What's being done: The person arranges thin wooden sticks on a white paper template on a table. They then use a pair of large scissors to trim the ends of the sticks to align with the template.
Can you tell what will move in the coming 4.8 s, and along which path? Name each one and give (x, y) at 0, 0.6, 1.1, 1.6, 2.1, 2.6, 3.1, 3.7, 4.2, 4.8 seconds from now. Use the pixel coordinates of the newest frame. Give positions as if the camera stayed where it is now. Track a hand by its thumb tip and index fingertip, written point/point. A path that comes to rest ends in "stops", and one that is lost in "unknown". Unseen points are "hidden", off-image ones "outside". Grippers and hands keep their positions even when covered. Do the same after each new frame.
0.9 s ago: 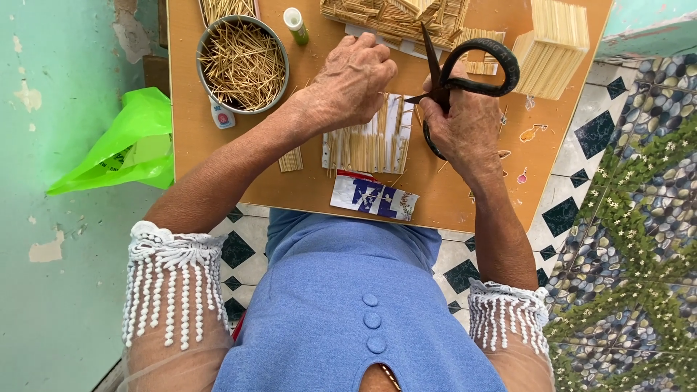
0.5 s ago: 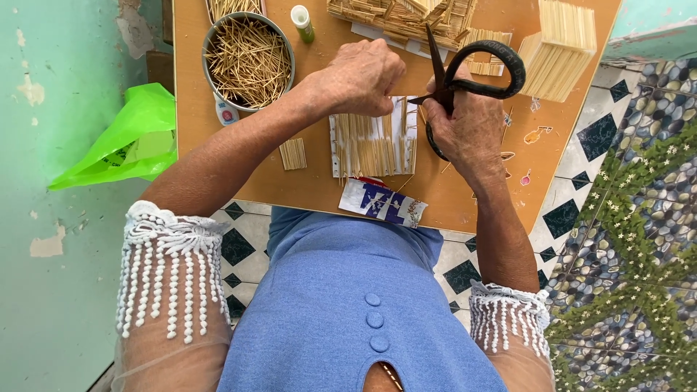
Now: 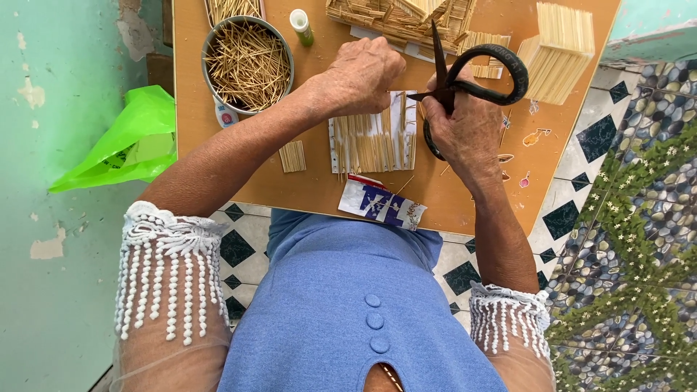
large black scissors: (448, 90) (451, 94) (441, 97) (429, 105) (430, 91) (432, 88) (415, 96) (394, 112) (421, 87) (415, 90)
white paper template with wooden sticks: (372, 133) (374, 132) (371, 131) (366, 128) stops
left hand: (377, 91)/(379, 84) (375, 96)/(380, 89) (387, 72)/(389, 91) (381, 76)/(391, 83) (382, 79)/(391, 77) (377, 77)/(387, 77) (379, 81)/(383, 75) (379, 82)/(385, 75) (378, 77)/(386, 74) (375, 76)/(387, 74)
right hand: (430, 99)/(431, 86) (429, 97)/(433, 86) (422, 96)/(424, 87) (410, 97)/(412, 91) (407, 91)/(411, 78) (407, 89)/(414, 77) (398, 85)/(402, 87) (389, 88)/(387, 91) (401, 84)/(404, 76) (400, 84)/(400, 77)

